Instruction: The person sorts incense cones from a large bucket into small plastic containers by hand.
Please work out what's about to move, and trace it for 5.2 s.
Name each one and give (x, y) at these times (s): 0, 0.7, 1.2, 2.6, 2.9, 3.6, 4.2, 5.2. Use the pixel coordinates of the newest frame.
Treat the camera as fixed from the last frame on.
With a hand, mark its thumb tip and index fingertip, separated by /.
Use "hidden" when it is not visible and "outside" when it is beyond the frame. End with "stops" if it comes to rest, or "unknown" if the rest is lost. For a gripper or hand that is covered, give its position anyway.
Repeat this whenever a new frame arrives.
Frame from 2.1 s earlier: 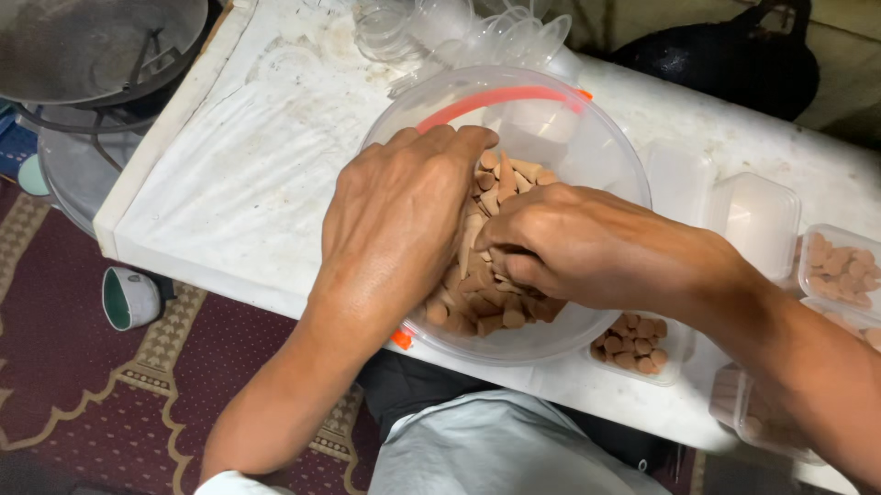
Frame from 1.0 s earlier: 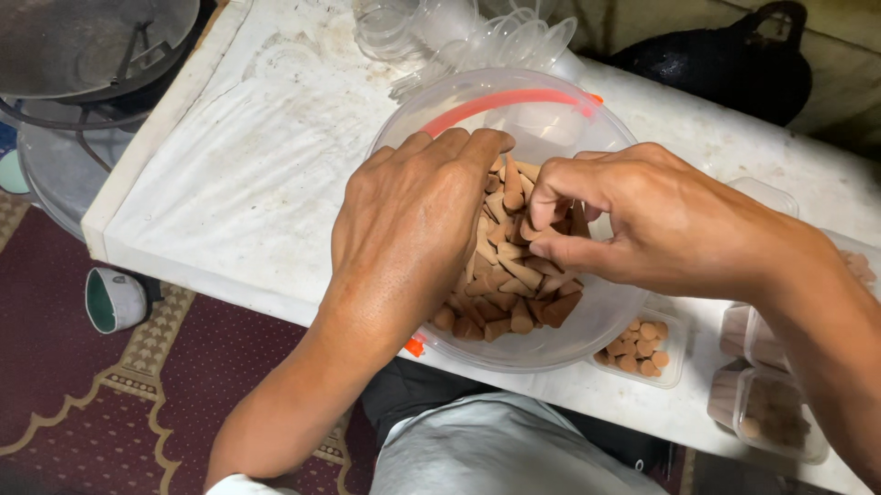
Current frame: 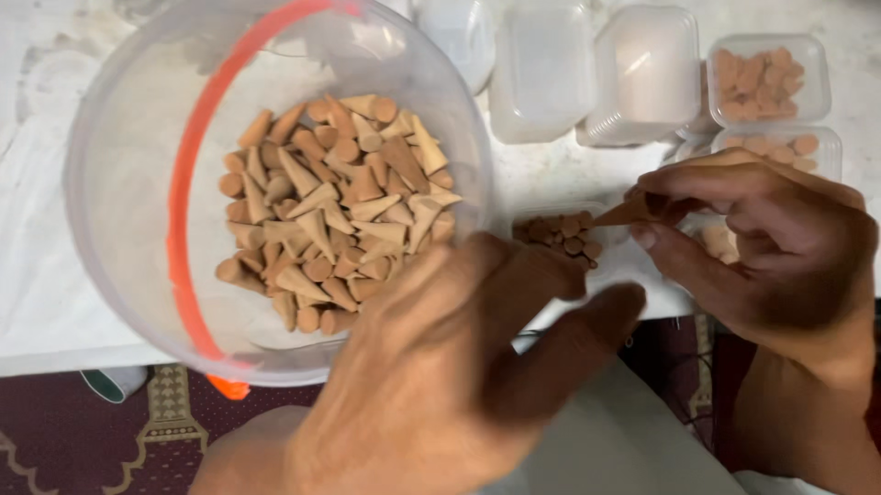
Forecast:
small clear plastic container of incense cones: (564, 245) (574, 250) (575, 248) stops
brown incense cone: (626, 212) (626, 235) (618, 233) (597, 233) (595, 233) (598, 231) stops
left hand: (612, 325)/(612, 280) (589, 302)/(600, 234) (585, 287)/(600, 245) (585, 285)/(591, 222) (587, 281)/(594, 217) (584, 288)/(595, 221) (590, 284)/(604, 239) (603, 298)/(592, 213)
right hand: (629, 224)/(658, 191) (626, 248)/(629, 227) (621, 243)/(629, 230) (598, 250)/(600, 221) (601, 246)/(597, 226) (611, 243)/(604, 231) (614, 248)/(607, 230) (606, 244)/(611, 215)

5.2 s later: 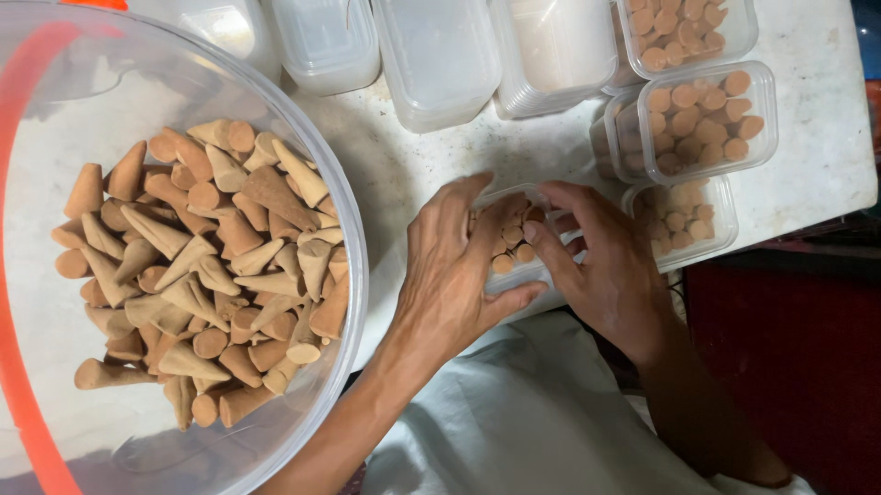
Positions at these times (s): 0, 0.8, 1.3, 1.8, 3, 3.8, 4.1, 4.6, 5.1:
small clear plastic container of incense cones: (515, 237) (499, 238) (499, 245) (501, 256) (504, 256) (489, 249) (454, 276) stops
left hand: (542, 291)/(512, 202) (466, 262)/(459, 255) (490, 266)/(447, 213) (474, 229)/(469, 204) (469, 272)/(461, 291) (424, 240)/(450, 191) (423, 264)/(429, 190) outside/(526, 382) outside
right hand: (535, 231)/(537, 195) (554, 204)/(555, 165) (527, 242)/(543, 183) (502, 231)/(511, 177) (551, 212)/(536, 174) (536, 175)/(487, 159) (546, 193)/(507, 173) (578, 204)/(503, 180) outside

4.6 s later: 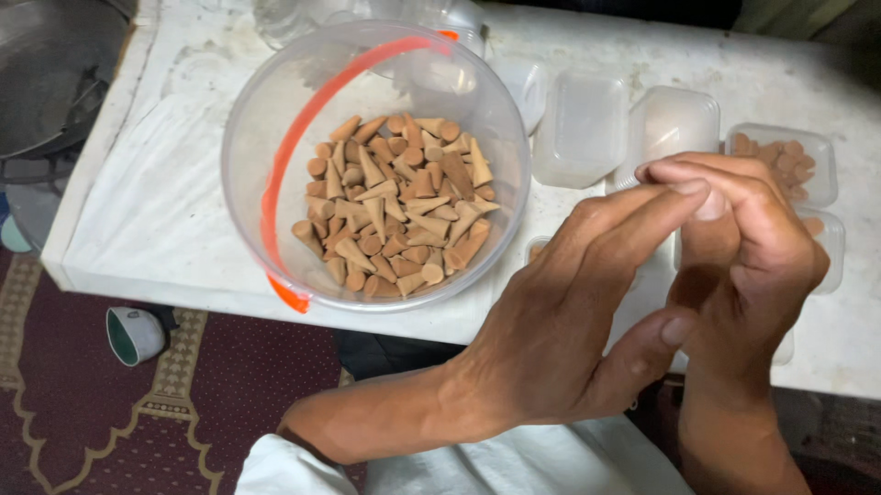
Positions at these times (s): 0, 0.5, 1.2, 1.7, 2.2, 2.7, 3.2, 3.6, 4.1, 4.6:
left hand: (674, 321)/(685, 202) (291, 123)/(328, 74) (273, 138)/(301, 49) (298, 139)/(312, 58) (300, 138)/(325, 76) (286, 113)/(292, 48) (248, 115)/(265, 25) (253, 124)/(263, 22) (263, 133)/(279, 33) (271, 130)/(281, 40)
right hand: (706, 188)/(658, 176) (378, 177)/(355, 168) (367, 270)/(361, 268) (365, 204)/(381, 204) (413, 184)/(413, 187) (403, 157)/(395, 170) (369, 147)/(361, 156) (356, 176)/(373, 179) (417, 166)/(420, 192) (420, 176)/(418, 168)

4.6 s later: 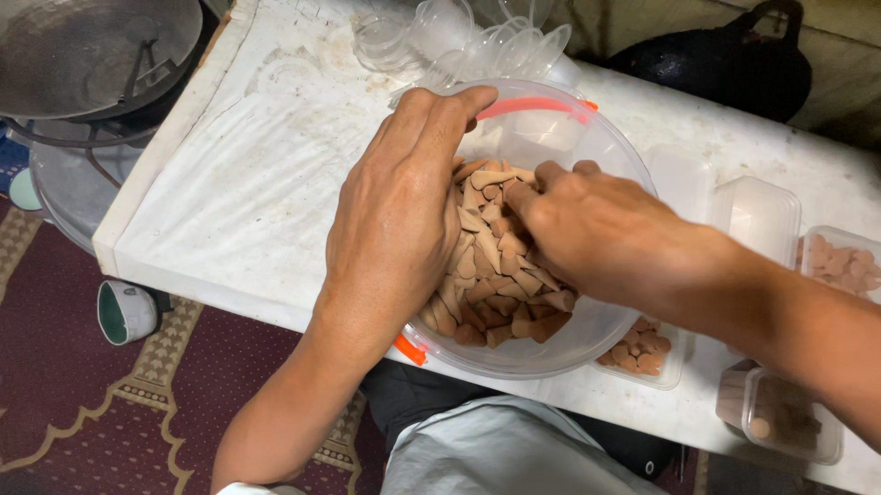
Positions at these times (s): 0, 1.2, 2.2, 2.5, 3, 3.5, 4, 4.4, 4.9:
brown incense cone: hidden hidden hidden hidden hidden hidden (565, 276) (782, 334) (744, 361)
left hand: (441, 174)/(486, 95) (456, 169)/(493, 99) (442, 174)/(491, 99) (484, 161)/(492, 101) (480, 231)/(525, 203) (472, 227)/(508, 175) (520, 213)/(541, 182) (746, 349)/(855, 335) (661, 328)/(715, 308)
right hand: (537, 229)/(527, 217) (496, 261)/(497, 280) (477, 261)/(470, 248) (516, 251)/(503, 251) (605, 244)/(643, 264) (562, 299)/(575, 297) (601, 281)/(609, 287) (790, 353)/(807, 321) (743, 374)/(769, 364)

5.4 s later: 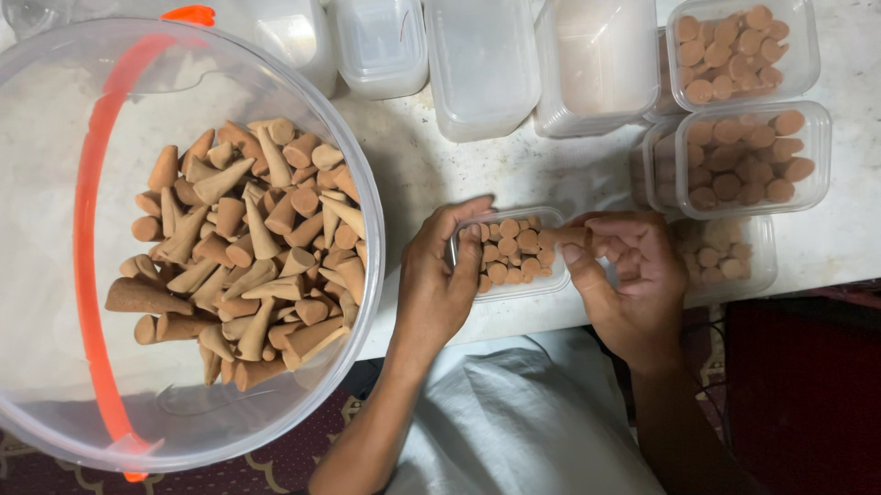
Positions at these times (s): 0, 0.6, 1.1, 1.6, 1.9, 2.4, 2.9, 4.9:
brown incense cone: (564, 238) (580, 232) (501, 245) (486, 246) (540, 236) (535, 252) (561, 227) (482, 254)
left hand: (473, 228)/(488, 197) (452, 244)/(473, 218) (468, 242)/(466, 205) (459, 241)/(464, 206) (460, 243)/(469, 209) (516, 262)/(506, 208) (511, 260)/(506, 204) (465, 254)/(470, 228)
right hand: (575, 248)/(597, 227) (586, 247)/(607, 225) (495, 246)/(499, 229) (491, 252)/(483, 232) (549, 240)/(555, 221) (543, 265)/(551, 245) (563, 236)/(572, 224) (490, 265)/(488, 246)

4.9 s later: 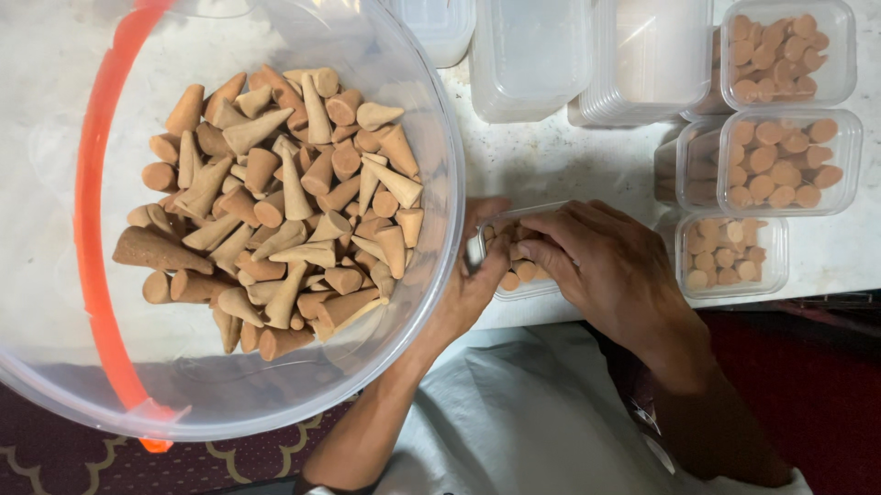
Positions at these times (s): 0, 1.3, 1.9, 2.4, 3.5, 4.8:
left hand: (504, 231)/(507, 206) (512, 261)/(507, 230) (516, 238)/(493, 192) (507, 263)/(495, 204) (526, 241)/(490, 192) (527, 222)/(506, 198)
right hand: (526, 245)/(524, 226) (535, 254)/(518, 230) (572, 226)/(563, 208) (538, 250)/(515, 230) (554, 232)/(558, 188) (544, 220)/(549, 184)

